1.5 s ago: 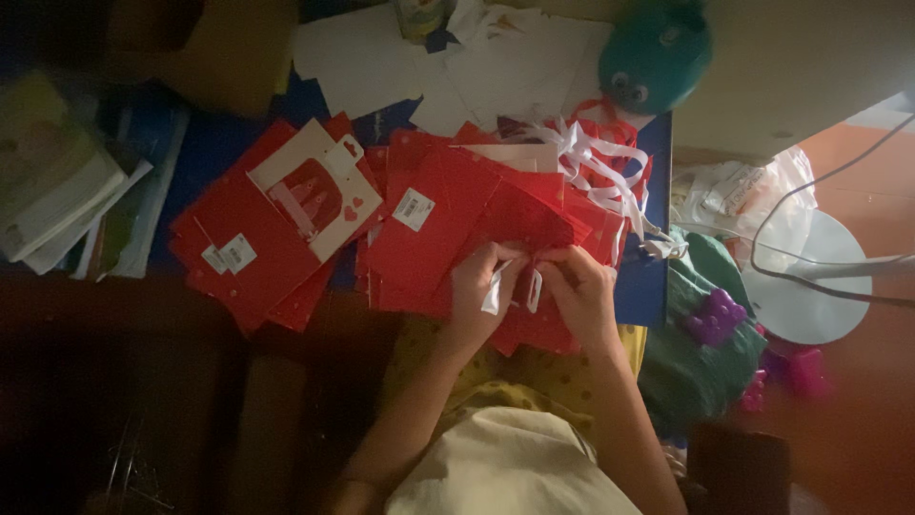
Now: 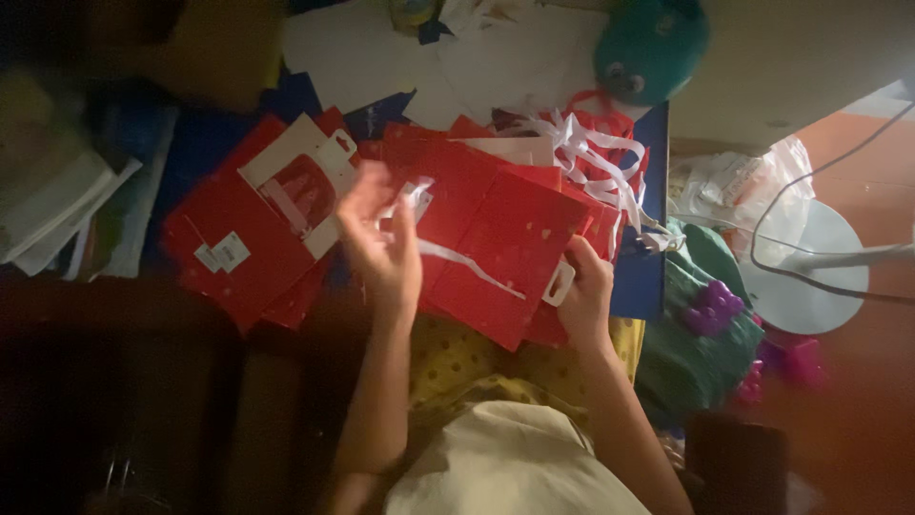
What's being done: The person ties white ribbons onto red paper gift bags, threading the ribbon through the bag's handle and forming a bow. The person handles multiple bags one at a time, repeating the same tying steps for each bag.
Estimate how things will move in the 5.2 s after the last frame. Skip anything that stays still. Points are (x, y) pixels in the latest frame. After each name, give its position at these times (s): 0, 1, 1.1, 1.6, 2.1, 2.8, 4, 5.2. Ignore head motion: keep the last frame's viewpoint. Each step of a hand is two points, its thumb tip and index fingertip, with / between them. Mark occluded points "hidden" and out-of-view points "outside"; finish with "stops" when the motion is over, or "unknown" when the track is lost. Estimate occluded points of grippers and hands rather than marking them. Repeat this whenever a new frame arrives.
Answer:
red paper gift bag: (479, 243) (467, 231) (468, 231) (473, 229) stops
white ribbon: (455, 259) (407, 225) (412, 221) (418, 219) (450, 235) (543, 247) (540, 252) (558, 269)
left hand: (399, 197)/(372, 178) (547, 289)/(520, 239) (538, 281)/(520, 240) (523, 253)/(513, 250) (538, 250)/(526, 246) (534, 249)/(518, 247) (533, 252)/(518, 250) (539, 259)/(522, 256)
right hand: (549, 254)/(553, 247) (547, 263)/(546, 242) (543, 267)/(542, 247) (525, 271)/(530, 254) (577, 245)/(581, 248) (554, 255)/(562, 240) (535, 259)/(538, 249) (542, 260)/(548, 247)

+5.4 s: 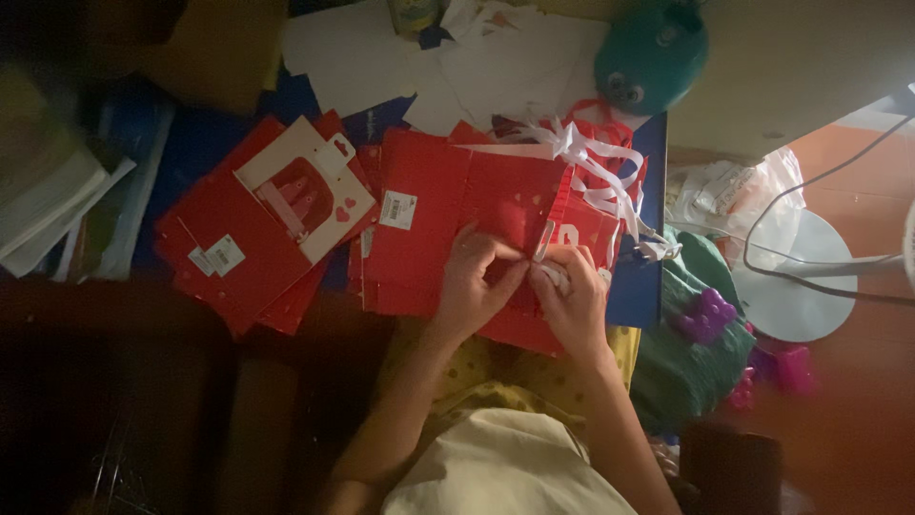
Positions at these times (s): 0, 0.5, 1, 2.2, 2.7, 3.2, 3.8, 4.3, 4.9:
white ribbon: (555, 276) (566, 268) (574, 268) (583, 151) hidden hidden hidden hidden hidden
white ribbon: hidden hidden hidden hidden hidden (555, 244) (551, 256) (531, 267) (510, 252)
left hand: (526, 266)/(516, 261) (523, 266)/(514, 262) (529, 268)/(518, 263) (497, 254)/(491, 244) (512, 341)/(504, 351) (543, 259)/(536, 234) (546, 258)/(540, 256) (524, 267)/(522, 272) (492, 263)/(487, 269)
right hand: (537, 274)/(544, 257) (556, 261)/(558, 256) (564, 258)/(564, 258) (580, 205)/(569, 187) (573, 238)/(576, 232) (561, 252)/(558, 236) (567, 249)/(555, 227) (557, 254)/(547, 246) (563, 247)/(553, 245)

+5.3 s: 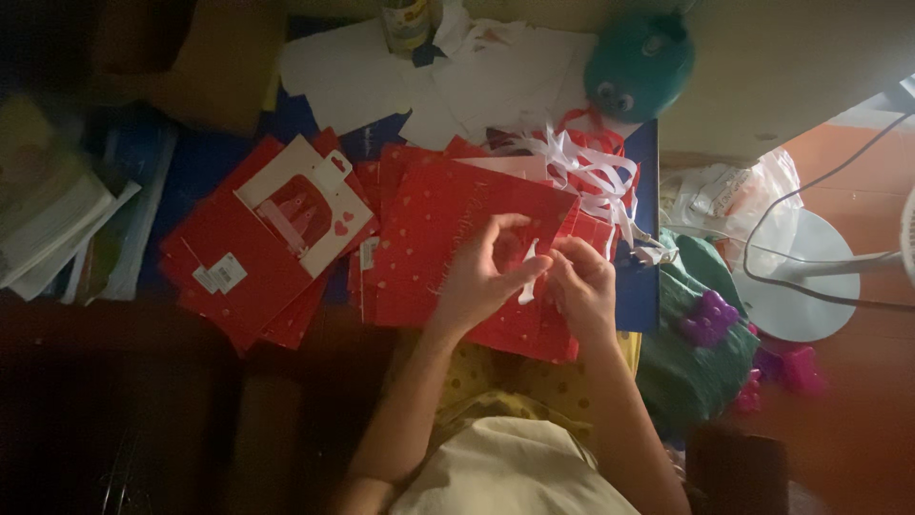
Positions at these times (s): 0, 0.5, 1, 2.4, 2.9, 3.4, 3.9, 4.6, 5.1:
white ribbon: (529, 272) (519, 262) (517, 267) (502, 264) (520, 272) (514, 256) (508, 254) (512, 262) (497, 259)
left hand: (540, 261)/(522, 225) (521, 244)/(516, 246) (516, 237)/(517, 241) (523, 254)/(530, 237) (512, 266)/(515, 259) (537, 251)/(529, 231) (522, 242)/(519, 243) (532, 250)/(525, 247) (512, 239)/(510, 237)

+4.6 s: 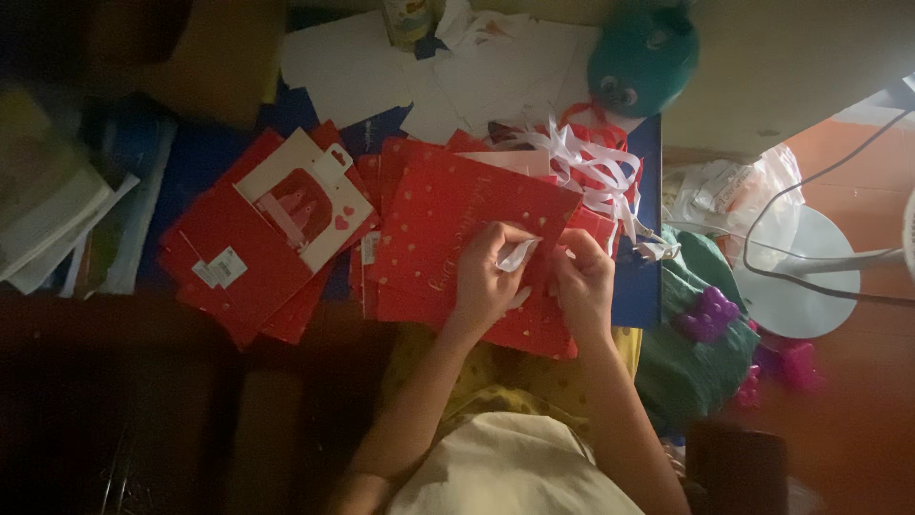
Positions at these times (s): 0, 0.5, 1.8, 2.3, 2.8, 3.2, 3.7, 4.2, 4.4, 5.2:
white ribbon: (513, 257) (499, 254) (455, 208) (452, 211) (452, 211) (454, 216) (471, 222) (477, 233) (477, 233) (502, 265)
left hand: (534, 245)/(527, 242) (514, 234)/(511, 232) (540, 276)/(532, 268) (537, 282)/(519, 277) (547, 288)/(519, 278) (535, 281)/(519, 275) (534, 280)/(519, 276) (536, 280)/(519, 262) stops
right hand: (554, 251)/(548, 242) (558, 246)/(555, 233) (568, 273)/(558, 251) (551, 288)/(545, 275) (547, 283)/(545, 266) (560, 269)/(558, 265) (553, 277)/(545, 268) (547, 282)/(547, 262) (547, 279)/(544, 266) (554, 272)/(554, 258)

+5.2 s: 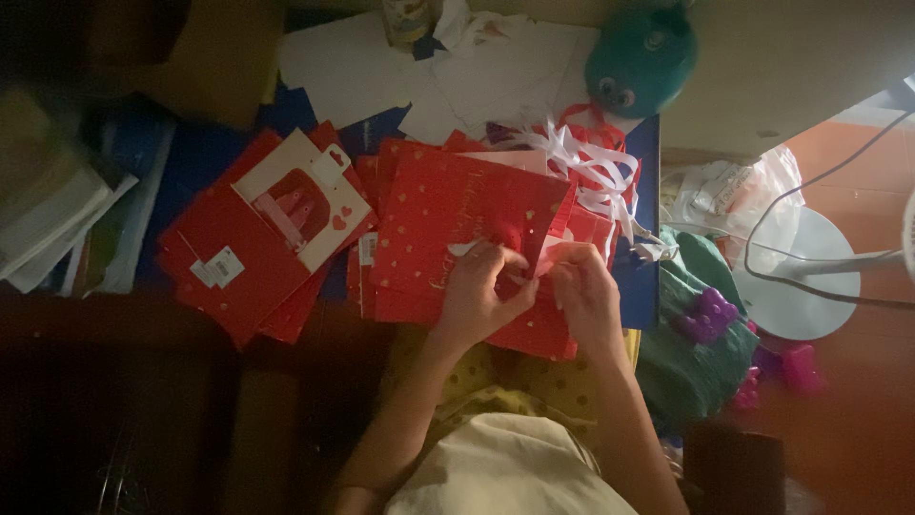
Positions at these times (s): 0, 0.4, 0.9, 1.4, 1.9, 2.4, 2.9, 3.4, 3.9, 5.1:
white ribbon: (500, 266) (507, 272) (515, 274) (552, 293) (556, 302) (555, 302) (559, 311) (557, 294) (561, 293) (577, 317)
right hand: (553, 273)/(553, 259) (553, 279)/(550, 267) (555, 280)/(545, 269) (552, 284)/(543, 268) (560, 270)/(554, 261) (557, 274)/(550, 264) (560, 268)/(557, 262) (556, 287)/(549, 266) (553, 278)/(551, 265) (586, 248)/(576, 248)

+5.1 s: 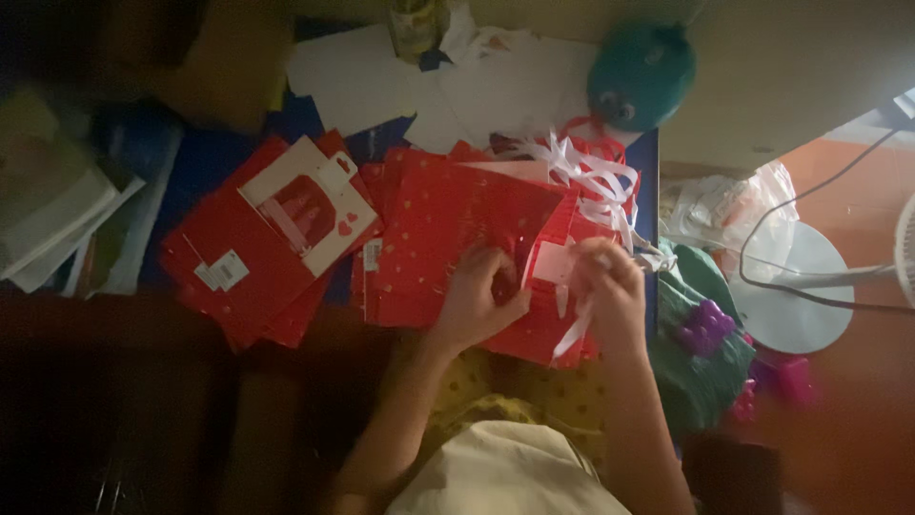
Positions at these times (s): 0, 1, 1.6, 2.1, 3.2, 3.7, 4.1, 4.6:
red paper gift bag: (472, 246) (479, 252) (477, 221) (459, 202) (294, 204) stops
white ribbon: (576, 326) (570, 167) hidden hidden hidden hidden hidden hidden
red paper gift bag: hidden hidden (490, 319) (490, 319) (490, 319) (490, 319) (473, 263) (464, 267)
left hand: (527, 290)/(508, 278) (512, 284)/(499, 265) (458, 261)/(445, 226) (484, 281)/(507, 260) (482, 258)/(476, 237) (557, 266)/(539, 237) (539, 262)/(526, 258) (512, 277)/(503, 271)
right hand: (586, 258)/(576, 258) (576, 188)/(578, 163) (549, 279)/(547, 221) (548, 269)/(549, 233) (530, 254)/(531, 227) (571, 249)/(573, 220) (569, 251)/(573, 223) (555, 269)/(548, 246)

